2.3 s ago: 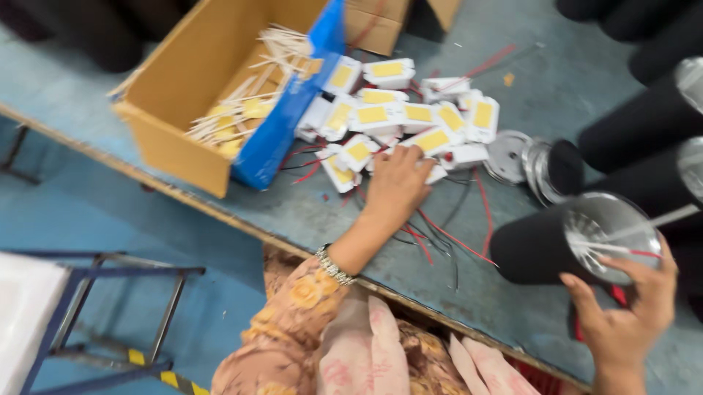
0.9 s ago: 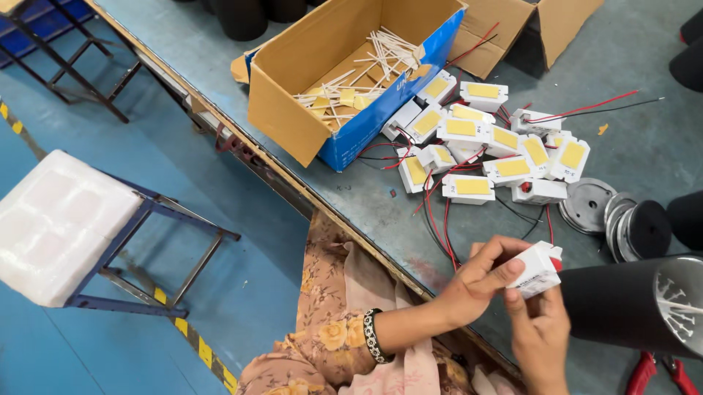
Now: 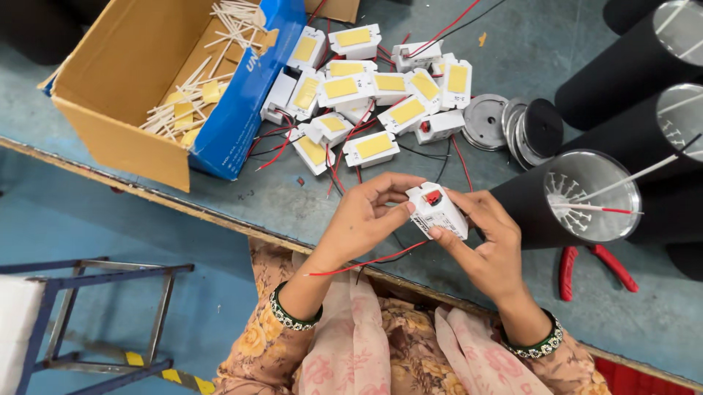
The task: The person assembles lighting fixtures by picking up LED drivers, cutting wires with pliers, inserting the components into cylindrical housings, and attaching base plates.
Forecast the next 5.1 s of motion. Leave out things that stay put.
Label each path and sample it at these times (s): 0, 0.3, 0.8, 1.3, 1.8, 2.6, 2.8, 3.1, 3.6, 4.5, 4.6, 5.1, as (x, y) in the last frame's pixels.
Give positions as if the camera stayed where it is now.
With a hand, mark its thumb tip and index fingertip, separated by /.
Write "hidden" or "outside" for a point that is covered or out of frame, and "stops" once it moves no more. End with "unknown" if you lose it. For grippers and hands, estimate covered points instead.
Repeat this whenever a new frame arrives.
white LED driver with red and black wires: (437, 212) (432, 216) (429, 224) (402, 221) (442, 202) (484, 193) (485, 194) (491, 192) (493, 191) (496, 201) stops
left hand: (410, 211)/(422, 183) (418, 217)/(424, 188) (416, 229)/(419, 199) (389, 225)/(394, 199) (428, 204)/(432, 175) (490, 196)/(494, 171) (491, 198)/(494, 171) (498, 196)/(500, 169) (501, 200)/(502, 172) (503, 209)/(503, 182) (502, 211)/(502, 184) (501, 217)/(502, 188)
right hand: (433, 232)/(445, 193) (426, 237)/(437, 198) (425, 249)/(433, 206) outside/(697, 253) (578, 164)/(583, 163) (515, 208)/(527, 196) (517, 208)/(530, 196) (520, 204)/(537, 194) (517, 207)/(529, 197) (520, 214)/(533, 206) stops

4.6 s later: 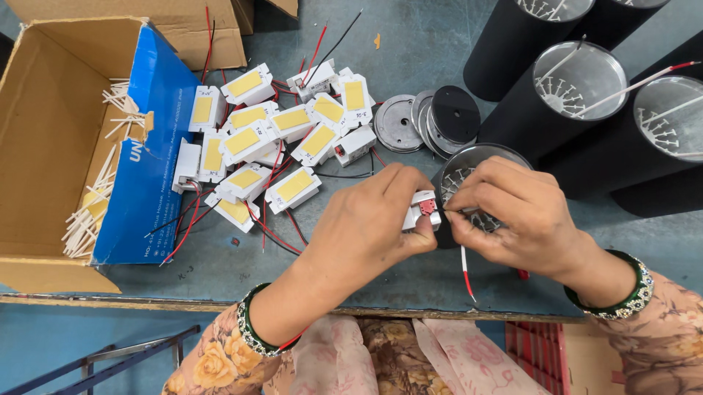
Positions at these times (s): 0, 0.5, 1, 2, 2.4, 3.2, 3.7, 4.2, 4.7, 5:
left hand: (430, 217)/(418, 192) (431, 222)/(420, 195) (422, 216)/(415, 188) (417, 215)/(420, 184) (421, 226)/(425, 192) (423, 232)/(419, 203) (426, 229)/(419, 203) stops

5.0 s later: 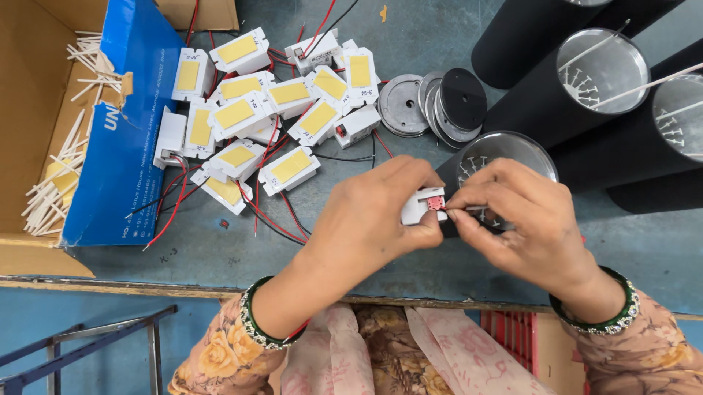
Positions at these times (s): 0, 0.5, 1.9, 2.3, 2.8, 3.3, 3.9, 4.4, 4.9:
white LED driver with red and black wires: (424, 206) (425, 217) (429, 217) (431, 215) (434, 215) (426, 213) (419, 219) (434, 227) (421, 231)
left hand: (437, 219)/(429, 188) (434, 227)/(437, 192) (437, 221)/(433, 197) (439, 222)/(434, 195) (442, 223)/(435, 196) (428, 204)/(432, 172) (414, 180)/(426, 153) (425, 186)/(434, 176) (420, 183)/(429, 177)
right hand: (455, 212)/(460, 199) (458, 215)/(463, 203) (459, 220)/(466, 209) (460, 219)/(465, 207) (460, 217)/(464, 206) (462, 201)/(467, 177) (436, 272)/(411, 247) (454, 198)/(463, 182) (463, 197)/(471, 186)

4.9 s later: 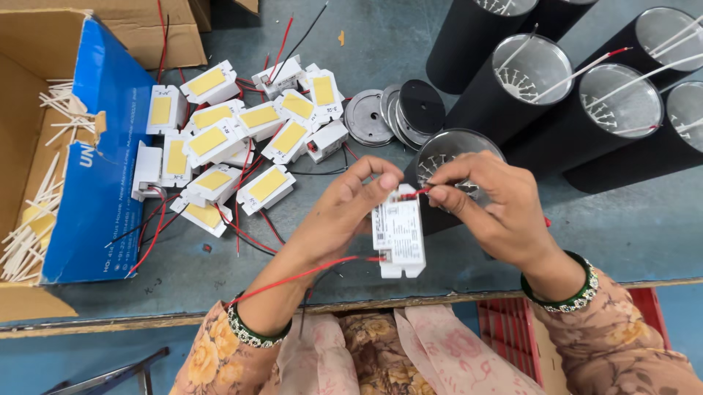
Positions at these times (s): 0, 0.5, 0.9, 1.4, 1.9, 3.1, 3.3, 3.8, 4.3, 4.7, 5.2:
white LED driver with red and black wires: (399, 233) (385, 191) (377, 191) (389, 211) (393, 222) (398, 215) (399, 215) (399, 215) (405, 218) stops
left hand: (392, 186)/(400, 181) (407, 194)/(410, 179) (411, 196)/(407, 182) (388, 203)/(400, 177) (397, 216)/(407, 180) (407, 225)/(398, 186) (410, 225)/(398, 186) stops
right hand: (433, 195)/(438, 183) (431, 193)/(437, 183) (431, 194)/(435, 181) (435, 200)/(436, 192) (430, 210)/(433, 201) (431, 213)/(433, 200) (432, 214)/(433, 201) (429, 214)/(428, 203) (430, 212)/(436, 201) (434, 210)/(434, 199) (426, 207)/(431, 199)

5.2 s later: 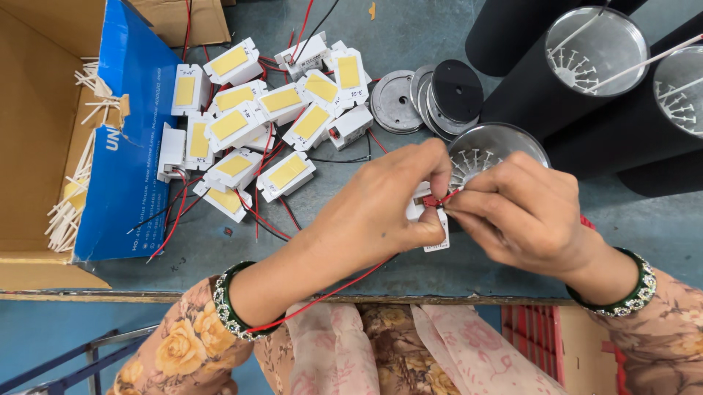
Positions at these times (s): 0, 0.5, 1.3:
white LED driver with red and black wires: (429, 216) (426, 220) (513, 137)
left hand: (436, 221)/(431, 185) (424, 193)/(425, 169) (471, 176)/(462, 166)
right hand: (452, 204)/(458, 198) (472, 208)/(462, 211) (515, 178)/(517, 105)

